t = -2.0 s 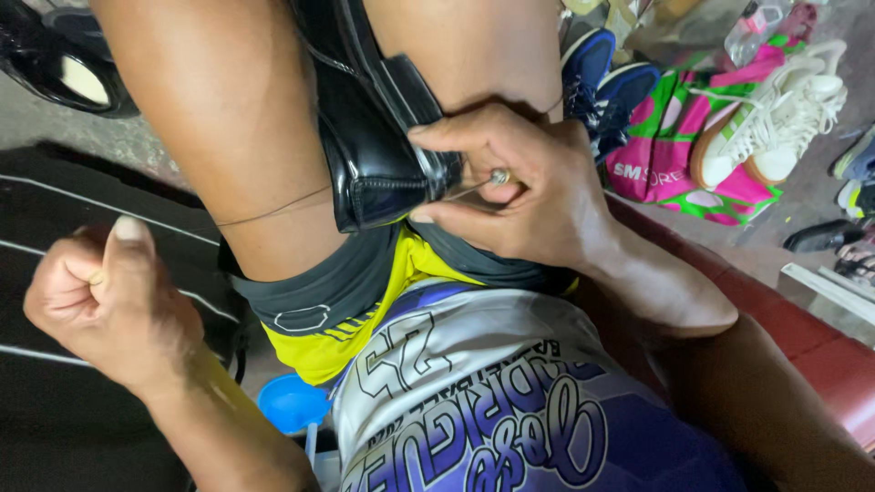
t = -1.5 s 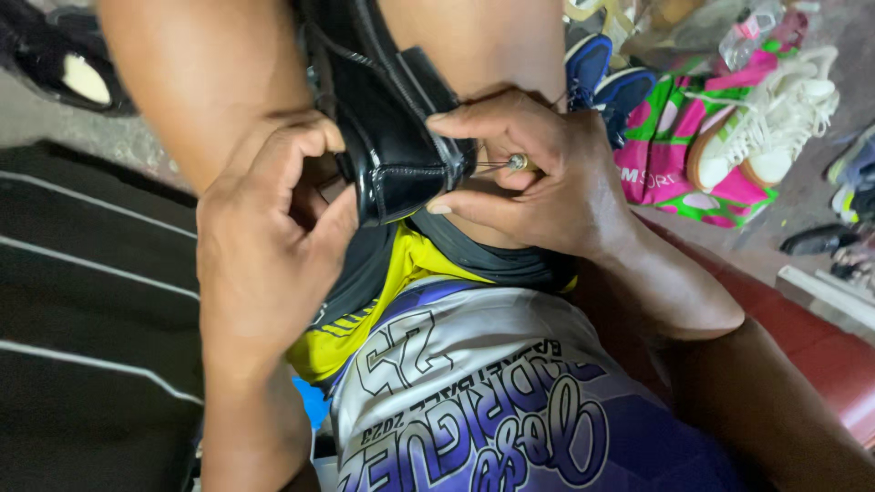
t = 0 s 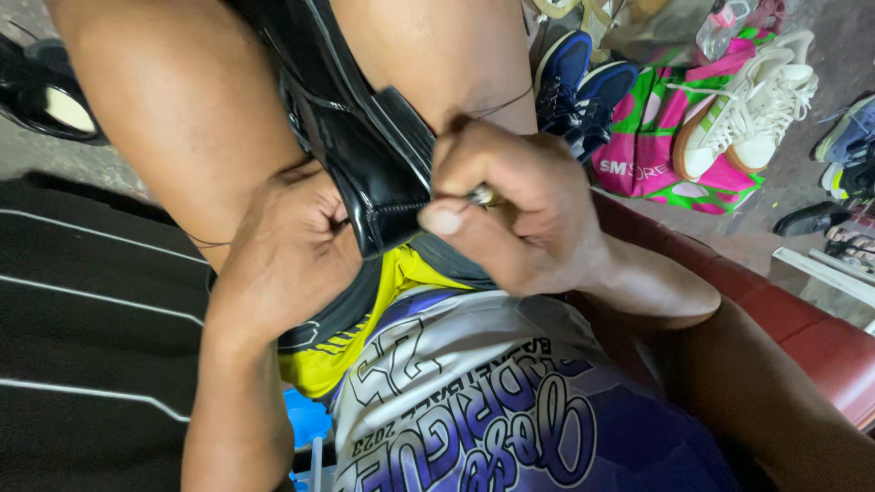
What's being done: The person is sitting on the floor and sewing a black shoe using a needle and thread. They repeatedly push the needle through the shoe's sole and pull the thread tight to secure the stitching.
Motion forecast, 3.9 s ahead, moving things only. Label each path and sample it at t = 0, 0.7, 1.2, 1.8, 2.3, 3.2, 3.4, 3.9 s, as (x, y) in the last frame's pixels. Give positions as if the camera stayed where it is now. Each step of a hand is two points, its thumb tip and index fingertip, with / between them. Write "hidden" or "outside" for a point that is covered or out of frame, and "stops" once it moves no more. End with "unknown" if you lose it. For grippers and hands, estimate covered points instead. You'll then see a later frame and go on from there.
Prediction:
black leather shoe: (344, 116) (327, 92) (338, 70) (329, 104) (333, 111) (348, 122) stops
sewing awl with wooden handle: (480, 195) (479, 135) (578, 106) (488, 197) (480, 202) (459, 201) (456, 200) hidden
black thread: (212, 243) (226, 246) (211, 242) (237, 236) (236, 241) stops
left hand: (379, 210)/(388, 203) (339, 208)/(376, 175) (404, 212)/(386, 196) (422, 230)/(388, 203) (440, 241)/(387, 195) (433, 242)/(389, 198) stops
right hand: (425, 211)/(453, 212) (425, 128)/(458, 162) (605, 89)/(556, 110) (498, 202)/(470, 182) (522, 223)/(470, 187) (499, 196)/(468, 183) (485, 198)/(473, 195) (435, 210)/(457, 192)

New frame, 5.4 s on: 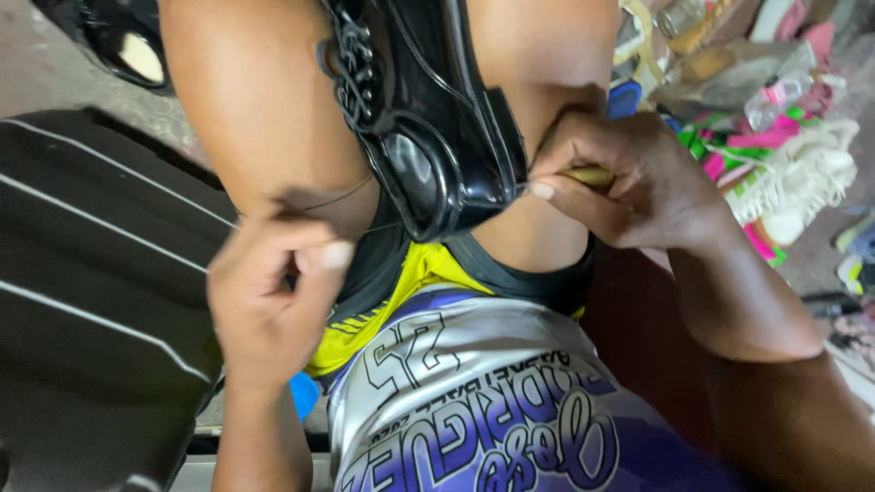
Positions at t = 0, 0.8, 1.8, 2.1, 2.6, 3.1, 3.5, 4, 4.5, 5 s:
black leather shoe: (421, 89) (408, 106) (400, 103) (400, 111) (395, 99) (399, 110) (402, 113) (410, 115) (414, 121) (422, 104)
sewing awl with wooden handle: (571, 178) (536, 199) (515, 194) (516, 190) (519, 184) (568, 165) (527, 206) (509, 207) (525, 199) (541, 191)
black thread: (335, 205) hidden hidden hidden hidden (529, 188) hidden hidden hidden (363, 220)
left hand: (351, 241)/(335, 236) (412, 212)/(426, 211) (408, 195)/(407, 202) (400, 203)/(413, 202) (415, 205)/(412, 212) (397, 202)/(397, 214) (400, 214)/(401, 215) (406, 204)/(412, 187) (410, 202)/(412, 194) (325, 221)/(326, 203)
right hand: (537, 188)/(553, 183) (520, 213)/(537, 198) (509, 210)/(526, 193) (546, 203)/(542, 189) (510, 209)/(548, 176) (576, 168)/(584, 157) (565, 217)/(530, 193) (557, 227)/(516, 200) (507, 221)/(509, 207) (513, 193)/(533, 190)

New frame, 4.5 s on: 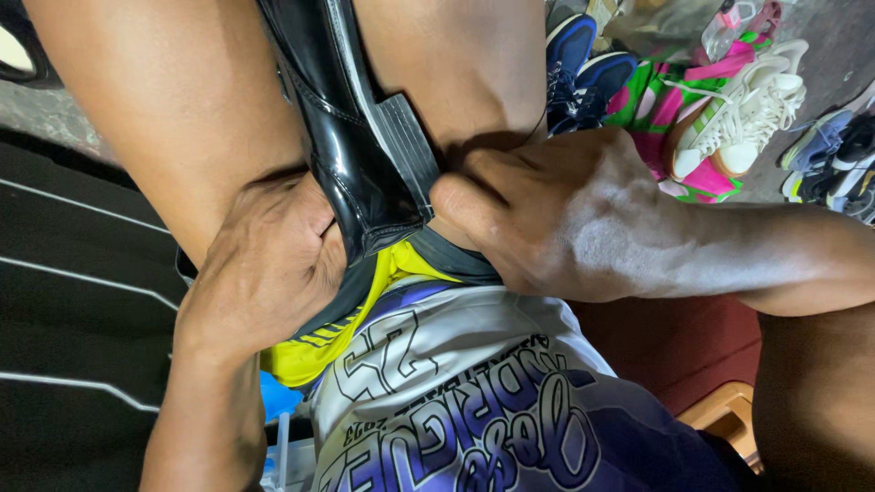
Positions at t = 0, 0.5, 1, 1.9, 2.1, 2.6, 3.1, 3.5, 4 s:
black leather shoe: (344, 109) (351, 90) (357, 75) (355, 93) (350, 89) (343, 98) (331, 93) (331, 95) (341, 97)
sewing awl with wooden handle: (483, 188) (500, 178) (517, 158) (520, 178) (518, 181) (507, 189) (471, 192) (471, 187) (478, 190)
black thread: hidden (303, 232) (213, 255) (302, 217) (309, 251) hidden hidden hidden hidden
left hand: (355, 204)/(356, 194) (257, 240)/(255, 218) (340, 252)/(311, 224) (256, 324)/(244, 302) (184, 307)/(225, 304) (348, 219)/(352, 222) (350, 208)/(361, 211) (313, 219)/(306, 227) (356, 194)/(325, 224)
right hand: (466, 216)/(465, 201) (469, 183)/(490, 176) (478, 177)/(500, 163) (483, 193)/(499, 183) (483, 201)/(494, 183) (485, 202)/(494, 189) (470, 203)/(483, 188) (485, 195)/(510, 186) (488, 192)/(489, 183)

